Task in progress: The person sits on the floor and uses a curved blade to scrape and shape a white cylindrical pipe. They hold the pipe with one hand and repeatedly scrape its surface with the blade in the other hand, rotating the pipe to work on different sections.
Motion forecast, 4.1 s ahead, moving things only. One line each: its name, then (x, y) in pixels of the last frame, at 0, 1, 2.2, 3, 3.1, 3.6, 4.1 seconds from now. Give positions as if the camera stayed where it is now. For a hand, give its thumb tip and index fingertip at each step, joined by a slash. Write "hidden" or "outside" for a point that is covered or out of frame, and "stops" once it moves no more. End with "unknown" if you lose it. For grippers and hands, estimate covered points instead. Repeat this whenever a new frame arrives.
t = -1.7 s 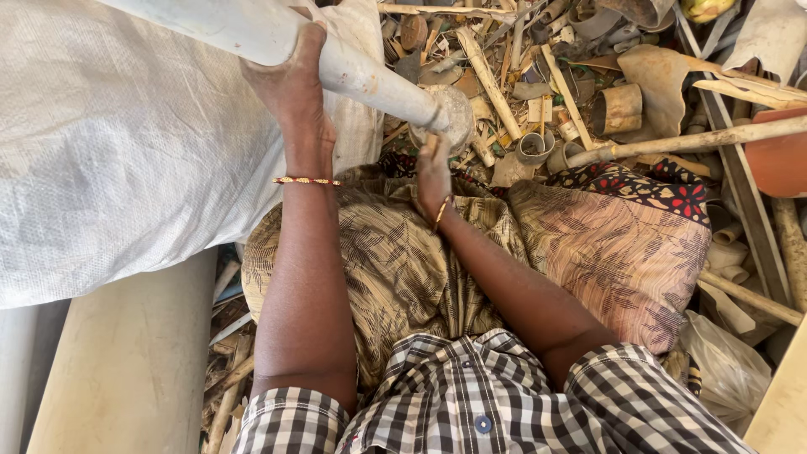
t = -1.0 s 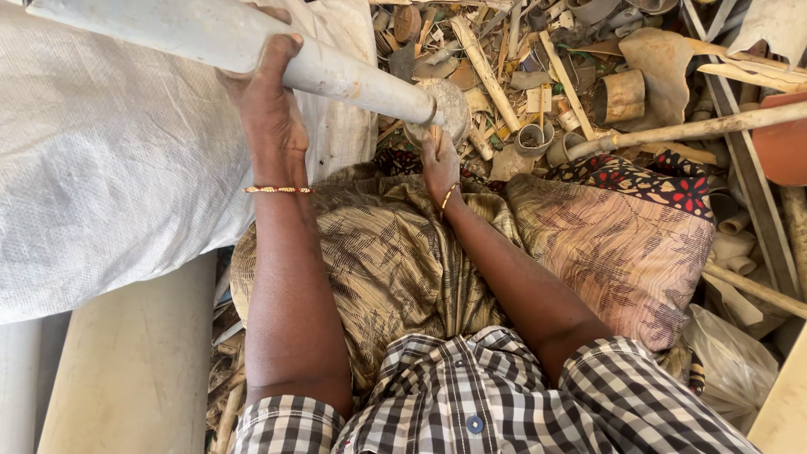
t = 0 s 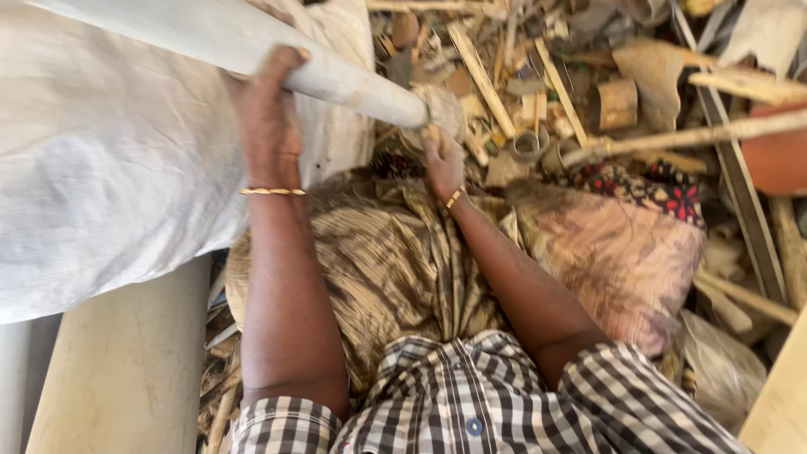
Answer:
white plastic pipe with jagged ends: (265, 50) (279, 36) (293, 48) (326, 45) (331, 47) (313, 14) outside
curved blade with wooden handle: (430, 121) (391, 93) (427, 118) (432, 116) (433, 120) (416, 102) (504, 67)
left hand: (298, 52)/(254, 22) (320, 44)/(296, 8) (326, 70)/(294, 12) (332, 50)/(282, 5) (349, 56)/(306, 19) (363, 64)/(306, 14) (318, 22)/outside
right hand: (432, 135)/(430, 132) (382, 116)/(376, 117) (421, 135)/(413, 137) (428, 135)/(428, 134) (424, 135)/(425, 131) (414, 119)/(409, 126) (487, 94)/(490, 81)

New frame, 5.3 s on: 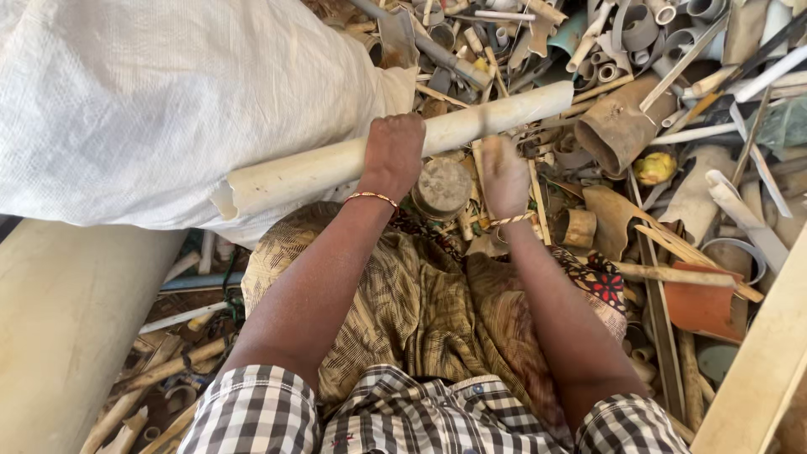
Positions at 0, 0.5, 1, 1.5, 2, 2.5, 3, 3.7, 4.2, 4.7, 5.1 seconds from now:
white plastic pipe with jagged ends: (401, 143) (407, 137) (406, 142) (434, 151) (502, 143) (508, 132) (449, 171) (461, 180) (457, 181) stops
curved blade with wooden handle: (484, 124) (456, 132) (505, 119) (522, 131) (544, 170) (595, 136) (455, 172) (475, 185) (437, 197) (473, 179) (445, 188)
left hand: (405, 148)/(410, 138) (403, 142)/(407, 124) (403, 148)/(410, 127) (429, 155)/(436, 134) (488, 180)/(496, 122) (428, 194)/(428, 148) (402, 211)/(397, 175) (410, 223)/(409, 190) (409, 226)/(404, 199) (403, 221)/(405, 196) (398, 219)/(402, 196)
right hand: (473, 156)/(478, 156) (479, 155)/(477, 153) (488, 146)/(487, 146) (522, 139)/(527, 136) (559, 142)/(546, 163) (582, 146)/(571, 155) (464, 192)/(470, 181) (468, 214)/(471, 203) (465, 208)/(461, 207) (467, 198)/(466, 206) (464, 191)/(458, 197)

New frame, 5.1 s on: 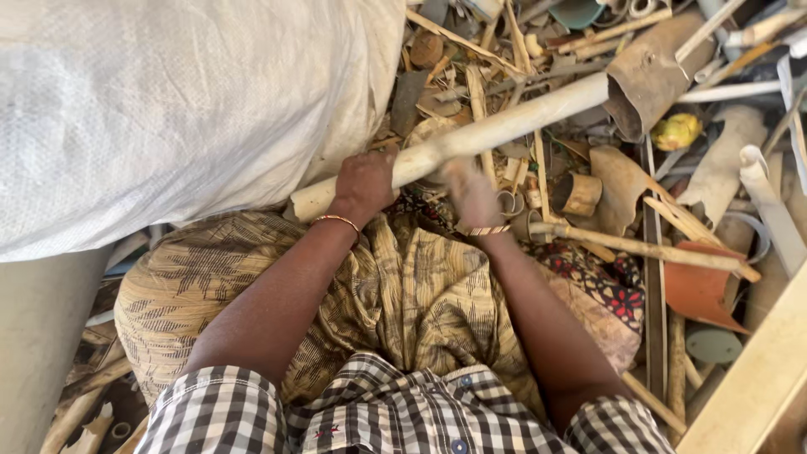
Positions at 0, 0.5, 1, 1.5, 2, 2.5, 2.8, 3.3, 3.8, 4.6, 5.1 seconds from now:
curved blade with wooden handle: (441, 151) (462, 139) (438, 158) (476, 134) (457, 139) (449, 145) (450, 146) (464, 145) (476, 142) (491, 135) (492, 134)
left hand: (385, 189)/(389, 159) (389, 182)/(394, 164) (385, 182)/(390, 159) (402, 192)/(396, 153) (387, 185)/(396, 147) (397, 189)/(396, 149) (396, 192)/(395, 149) (398, 200)/(396, 158) stops
right hand: (464, 156)/(457, 161) (456, 169)/(455, 181) (456, 165)/(459, 180) (462, 160)/(469, 166) (456, 161)/(461, 168) (456, 156)/(459, 165) (455, 164)/(458, 170) (461, 167)/(465, 172) (465, 166)/(469, 173) (477, 158)/(478, 164) (491, 148)/(500, 151)

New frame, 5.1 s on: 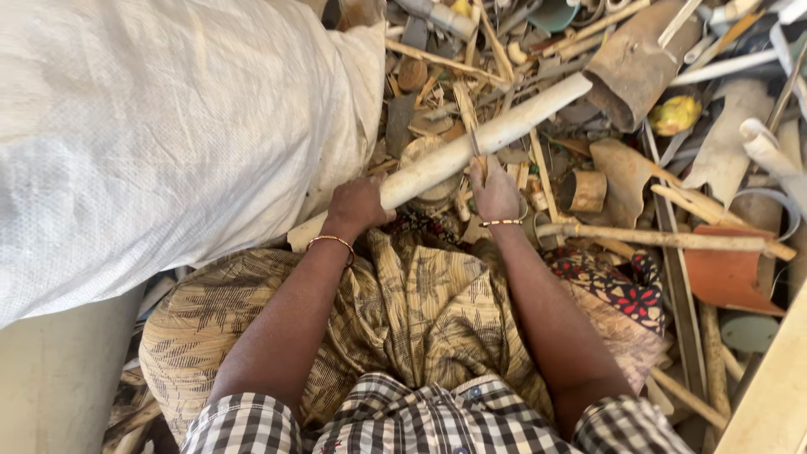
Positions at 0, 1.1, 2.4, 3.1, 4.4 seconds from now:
white plastic pipe with jagged ends: (446, 160) (445, 163) (426, 170) (427, 173) (450, 168)
curved blade with wooden handle: (477, 144) (512, 137) (425, 179) (421, 181) (463, 165)
left hand: (391, 218)/(382, 179) (385, 224)/(377, 181) (399, 220)/(382, 194) (399, 223)/(383, 200) (398, 221)/(394, 182)
right hand: (477, 158)/(487, 159) (497, 162)/(498, 154) (435, 203)/(435, 199) (429, 202)/(435, 206) (467, 185)/(476, 182)

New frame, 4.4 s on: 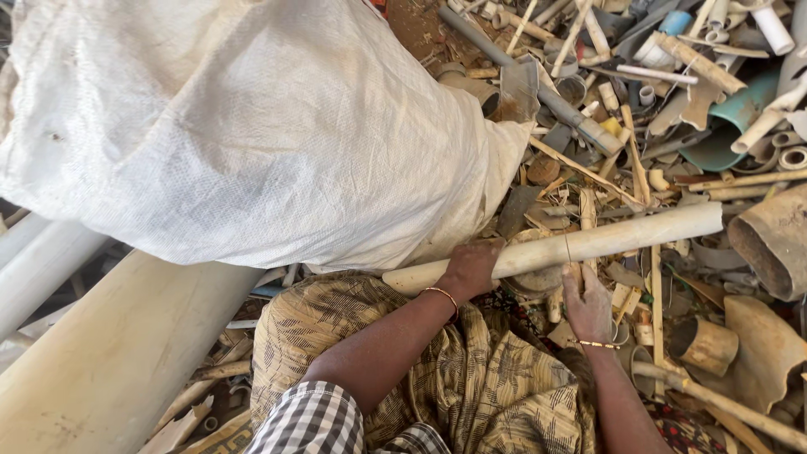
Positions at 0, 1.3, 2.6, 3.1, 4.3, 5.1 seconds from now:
white plastic pipe with jagged ends: (555, 250) (531, 249) (532, 245) stops
curved blade with wooden handle: (569, 251) (578, 244) (567, 240) (576, 233) (576, 241) (552, 241)
left hand: (490, 280)/(497, 245) (491, 274)/(491, 237) (479, 259)/(496, 234) (484, 266)/(494, 231) (462, 270)/(470, 235) (474, 261)/(495, 230)
right hand: (568, 270)/(575, 271) (574, 264)/(582, 263) (569, 261)/(573, 268) (573, 258)/(580, 261) (573, 265)/(586, 267) (555, 263)/(566, 249)

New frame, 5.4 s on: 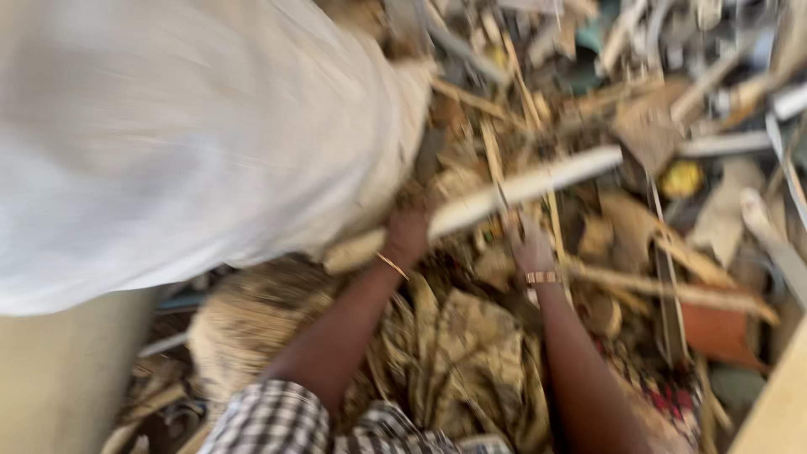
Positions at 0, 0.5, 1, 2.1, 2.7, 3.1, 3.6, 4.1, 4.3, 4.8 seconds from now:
white plastic pipe with jagged ends: (474, 207) (464, 198) (460, 200) (451, 213) (458, 210) (456, 211) (466, 198) (465, 210) stops
curved blade with wooden handle: (502, 198) (525, 183) (507, 191) (521, 188) (527, 187) (483, 204) (517, 185) (485, 206) (527, 193) (502, 199)
left hand: (421, 231)/(431, 198) (439, 235)/(436, 192) (425, 232)/(433, 190) (454, 234)/(435, 203) (448, 233)/(437, 200) (453, 233)/(438, 199) (447, 231)/(438, 187) (439, 238)/(445, 192) stops
right hand: (508, 217)/(512, 208) (525, 206)/(531, 207) (518, 207)/(520, 214) (507, 214)/(502, 220) (513, 212)/(512, 221) (500, 222)/(499, 218) (510, 217)/(511, 213) (499, 221)/(506, 211) (515, 226)/(511, 240) (517, 217)/(522, 212)

